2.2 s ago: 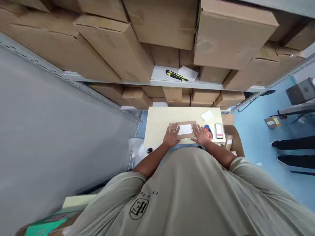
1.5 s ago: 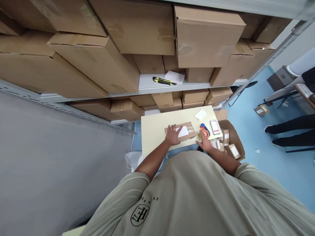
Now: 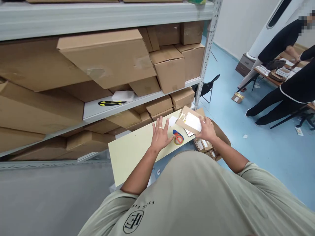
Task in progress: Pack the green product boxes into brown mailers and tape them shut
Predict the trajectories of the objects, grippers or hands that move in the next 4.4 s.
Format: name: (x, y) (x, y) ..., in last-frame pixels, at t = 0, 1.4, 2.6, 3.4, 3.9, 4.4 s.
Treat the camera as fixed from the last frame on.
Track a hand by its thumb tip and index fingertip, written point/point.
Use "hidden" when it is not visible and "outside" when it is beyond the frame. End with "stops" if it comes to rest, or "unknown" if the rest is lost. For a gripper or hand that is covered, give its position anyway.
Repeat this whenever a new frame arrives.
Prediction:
brown mailer with white label: (190, 121) (222, 140) hidden hidden hidden hidden
left hand: (174, 135)/(168, 118) (188, 142)/(185, 128) (166, 232)/(156, 227) (157, 223)/(150, 224) (172, 213)/(166, 212) (172, 215)/(166, 216)
right hand: (194, 135)/(199, 115) (219, 145)/(224, 135) (182, 171)/(184, 171) (188, 131)/(190, 131) (186, 132)/(187, 130) (176, 128)/(177, 130)

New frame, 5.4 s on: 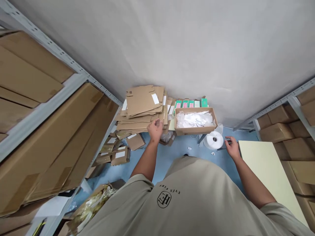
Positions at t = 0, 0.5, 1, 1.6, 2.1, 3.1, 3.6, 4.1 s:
flat unfolded cardboard mailer: (143, 100) (142, 101) (138, 94) (134, 86) (142, 99) (142, 99) (142, 99) hidden
green product box: (204, 102) (204, 102) (204, 102) (204, 102) (204, 102) (201, 105) (216, 95) (281, 152)
left hand: (160, 121)/(159, 119) (143, 111)/(128, 109) (130, 104)/(129, 103) (129, 101)/(124, 100) (175, 100)/(173, 98) (205, 108)/(201, 100) (218, 98)/(215, 87) (282, 159)/(281, 141)
right hand: (225, 140)/(225, 139) (208, 139)/(209, 139) (207, 137)/(207, 137) (204, 130)/(204, 129) (208, 137)/(208, 137) (220, 167)/(220, 169) (236, 170)/(235, 170) (288, 188)/(292, 183)

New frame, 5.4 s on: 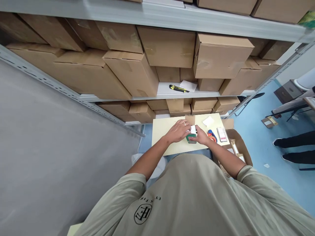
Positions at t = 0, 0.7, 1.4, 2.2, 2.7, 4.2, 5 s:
green product box: (191, 134) (198, 127) (199, 126) (198, 138) (199, 137) (202, 140) (202, 140)
white cylindrical bottle: hidden hidden hidden (175, 115) (179, 115) (206, 122) (197, 118)
left hand: (190, 131)/(191, 132) (194, 124)/(194, 126) (196, 128)/(194, 119) (160, 115)/(157, 115) (165, 119)/(167, 117) (215, 128)/(206, 112) (188, 109)/(202, 118)
right hand: (189, 138)/(192, 130) (196, 133)/(200, 126) (195, 131)/(198, 123) (194, 136)/(196, 134) (199, 129)/(200, 126) (193, 134)/(188, 124) (201, 119)/(200, 129)

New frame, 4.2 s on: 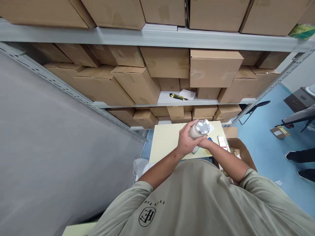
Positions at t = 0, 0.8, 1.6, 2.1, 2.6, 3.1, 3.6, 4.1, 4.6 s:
green product box: (195, 149) (195, 149) (200, 139) (196, 145) (191, 133) (187, 142) (186, 142) (190, 142) (190, 142)
white cylindrical bottle: (198, 130) (190, 126) (219, 126) (211, 145) (208, 140) (194, 132) (194, 135) (192, 139) (191, 141)
left hand: (206, 136)/(197, 120) (183, 116)/(196, 126) (204, 147)/(205, 142) (201, 145)/(202, 136) (195, 136)/(195, 132) (191, 145)/(193, 141) (188, 146)/(190, 144) (189, 145)/(191, 141) (191, 145)/(191, 137)
right hand: (185, 141)/(182, 131) (195, 127)/(193, 136) (213, 130)/(216, 127) (208, 148)/(210, 143) (206, 139)/(206, 136) (190, 134)/(194, 127) (190, 137)/(196, 128) (190, 143)/(191, 134) (190, 145)/(189, 138)

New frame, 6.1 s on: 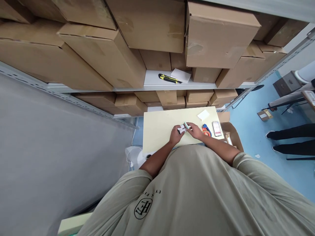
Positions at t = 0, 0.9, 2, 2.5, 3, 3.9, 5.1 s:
left hand: (183, 131)/(181, 128) (183, 135)/(181, 128) (179, 133)/(181, 131) (180, 133)/(181, 132) (181, 132)/(183, 131) (180, 137)/(179, 136) unknown
right hand: (186, 129)/(184, 124) (181, 134)/(181, 126) (183, 135)/(181, 130) (185, 135)/(183, 132) (186, 134)/(184, 131) (183, 138)/(182, 138) (197, 147)/(197, 142)

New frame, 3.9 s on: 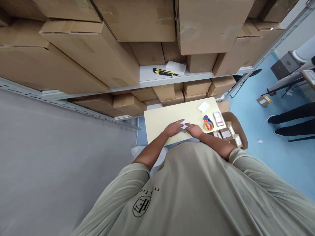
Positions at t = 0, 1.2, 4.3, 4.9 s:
green product box: (184, 126) hidden (160, 120) (160, 120)
right hand: (186, 131)/(185, 130) (200, 138)/(199, 133) (197, 123)/(199, 125) (160, 165)/(164, 163)

